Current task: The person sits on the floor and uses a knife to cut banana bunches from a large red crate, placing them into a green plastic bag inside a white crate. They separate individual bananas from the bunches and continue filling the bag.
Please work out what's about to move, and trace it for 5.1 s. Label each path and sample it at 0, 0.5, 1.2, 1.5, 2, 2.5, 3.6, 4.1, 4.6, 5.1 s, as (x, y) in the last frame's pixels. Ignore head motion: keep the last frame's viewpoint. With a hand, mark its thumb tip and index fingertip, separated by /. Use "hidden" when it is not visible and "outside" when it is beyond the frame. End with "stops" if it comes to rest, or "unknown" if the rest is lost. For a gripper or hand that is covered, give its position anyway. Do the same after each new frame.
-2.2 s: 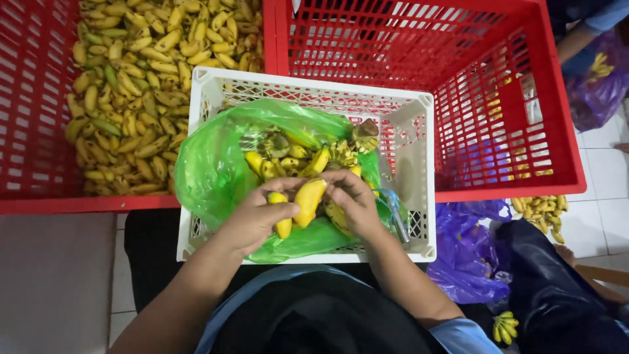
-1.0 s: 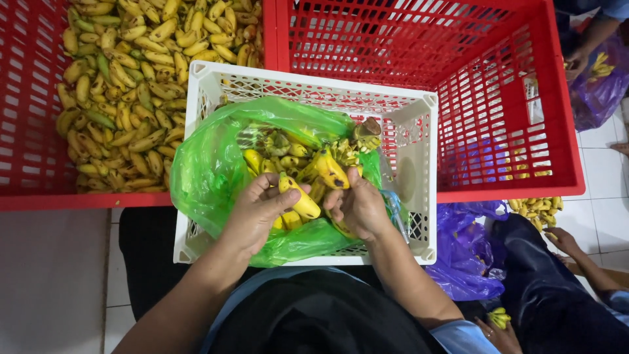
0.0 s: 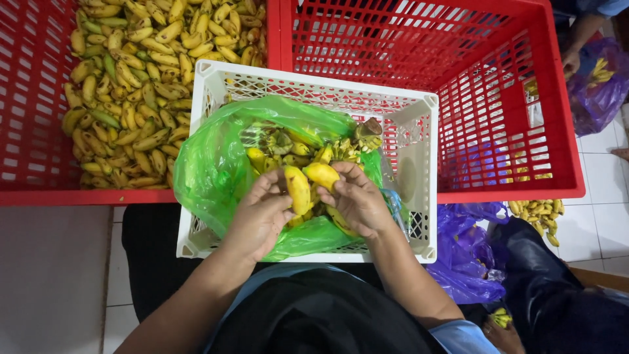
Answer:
small yellow banana: (298, 190) (302, 191) (295, 190) (298, 191) (293, 189) (303, 196) (213, 164) (376, 187) (505, 258) hidden
small yellow banana with dark spot: (322, 176) (321, 181) (327, 181) (323, 184) (310, 193) (285, 200) (191, 169) (379, 209) (504, 266) (543, 277)
left hand: (289, 199)/(288, 173) (301, 203)/(290, 177) (291, 193)/(294, 172) (295, 198)/(290, 175) (307, 190)/(295, 173) (271, 183)/(294, 175) (198, 164)/(202, 142) (373, 227)/(370, 180) (332, 211)/(337, 207) (336, 205)/(341, 200)
right hand: (338, 184)/(335, 167) (335, 188)/(333, 175) (340, 188)/(326, 177) (336, 192)/(324, 176) (312, 217)/(320, 188) (322, 207)/(320, 188) (348, 171)/(344, 169) (400, 181)/(378, 174) (531, 265)/(523, 261) (579, 283)/(556, 270)

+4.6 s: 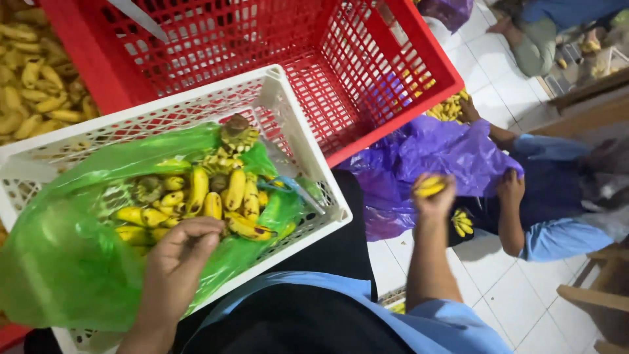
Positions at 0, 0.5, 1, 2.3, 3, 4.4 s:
small yellow banana with dark spot: (430, 190) (468, 181) hidden hidden hidden hidden
green plastic bag: (147, 226) (147, 226) (147, 226) (155, 234) (172, 223) (166, 238)
left hand: (214, 241)/(218, 234) (217, 232)/(222, 223) (187, 235)/(189, 223) (176, 291)/(154, 270) (184, 223)/(183, 224) (125, 242)/(128, 244)
right hand: (450, 178)/(443, 178) (495, 173)/(477, 169) (386, 187)/(379, 189) (205, 243)/(182, 221) (261, 175)/(266, 160) (284, 197)/(287, 187)

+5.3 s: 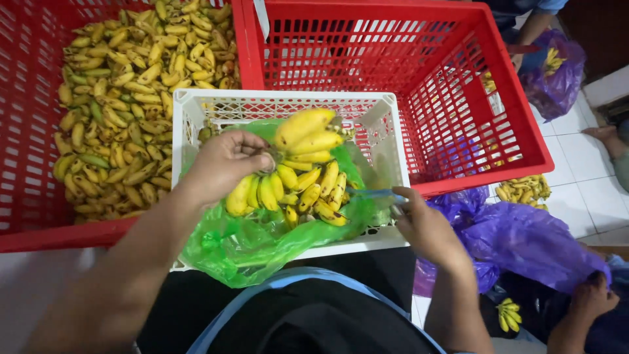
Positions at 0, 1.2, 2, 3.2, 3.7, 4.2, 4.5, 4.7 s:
bunch of yellow bananas: (287, 157) (266, 159) (280, 152) (123, 118) (124, 109) (136, 122) (124, 132) (125, 120)
long kitchen knife: (387, 187) (365, 122) outside (87, 78) (75, 100) (110, 119) (103, 84) (110, 125)
blue plastic strip: (374, 194) (324, 140) (254, 178) stops
left hand: (269, 164)/(265, 148) (254, 181)/(238, 160) (266, 173)/(244, 166) (130, 140)/(93, 138) (124, 145)/(93, 143) (131, 151)/(103, 153) (121, 154)/(89, 155) (128, 154)/(95, 156)
right hand: (400, 224)/(394, 191) (363, 167)/(390, 111) (489, 62)/(512, 38) (172, 144)/(164, 117) (156, 147)/(150, 119) (157, 147)/(170, 139) (154, 142)/(144, 119) (166, 157)/(169, 139)

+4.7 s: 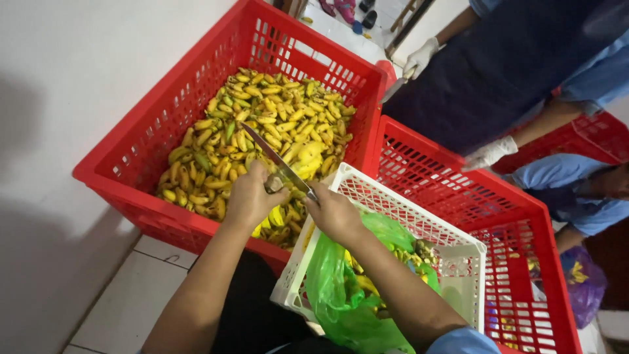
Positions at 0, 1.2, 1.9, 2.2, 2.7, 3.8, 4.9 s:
bunch of yellow bananas: (299, 167) (290, 169) (289, 168) (315, 162) (323, 172) (277, 193) (264, 184)
long kitchen knife: (280, 163) (323, 131) (337, 145) (291, 165) (330, 144) (394, 178) (396, 278)
left hand: (282, 189)/(264, 181) (280, 185)/(256, 192) (283, 182)/(252, 195) (316, 191)/(281, 201) (306, 202)/(275, 182) (268, 221)/(265, 219) (265, 196)/(269, 196)
right hand: (306, 204)/(311, 191) (328, 195)/(330, 182) (328, 177)/(324, 177) (335, 174)/(294, 185) (347, 174)/(318, 176) (390, 209)/(382, 199) (403, 334)/(412, 302)

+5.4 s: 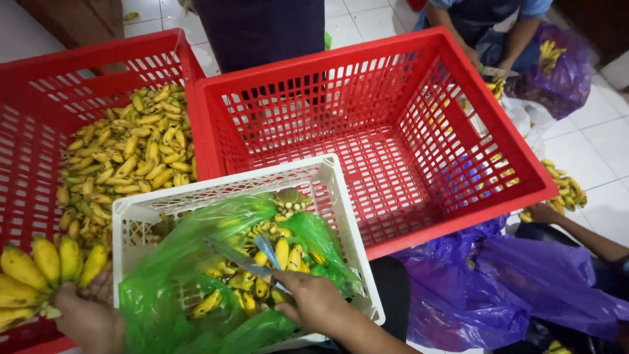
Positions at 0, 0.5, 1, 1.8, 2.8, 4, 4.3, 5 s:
bunch of yellow bananas: (47, 278) (54, 280) (59, 277) (69, 236) (74, 236) (67, 237) stops
long kitchen knife: (251, 265) (248, 255) (227, 238) (153, 223) (60, 264) (27, 235) (23, 247) (25, 258)
left hand: (66, 290)/(79, 287) (89, 284)/(107, 275) (90, 282)/(105, 270) (85, 263)/(90, 263) (73, 282)/(66, 269) (59, 266)/(64, 260) (63, 267)/(78, 265) (61, 267)/(86, 263)
right hand: (282, 309)/(276, 272) (273, 293)/(271, 261) (253, 280)/(252, 250) (193, 266)/(190, 242) (104, 275)/(99, 256) (92, 260)/(94, 246) (89, 269)/(89, 251) (90, 277)/(87, 259)

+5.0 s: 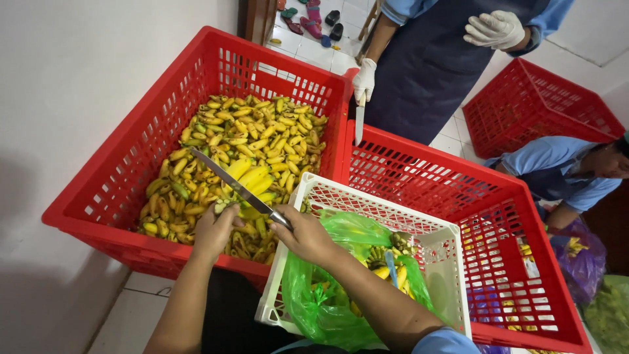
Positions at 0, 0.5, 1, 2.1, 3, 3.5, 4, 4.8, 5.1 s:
bunch of yellow bananas: (246, 185) (246, 184) (246, 185) (255, 189) (255, 189) (247, 193) (253, 193) (219, 197) (220, 203)
long kitchen knife: (239, 187) (239, 187) (240, 190) (235, 199) (242, 203) (261, 159) (235, 188) (387, 243) (390, 270)
left hand: (237, 206)/(236, 211) (239, 205)/(238, 210) (239, 207)/(239, 213) (245, 211)/(231, 207) (248, 215)/(229, 210) (243, 214)/(229, 210) (238, 218)/(238, 217) (211, 221)/(214, 217) (210, 222)/(219, 222)
right hand: (273, 227)/(273, 212) (273, 226)/(273, 212) (271, 228)/(272, 214) (270, 228)/(272, 213) (270, 225)/(278, 214) (280, 206)/(282, 203) (271, 226)/(272, 220) (403, 290)/(404, 276) (402, 309)/(404, 298)

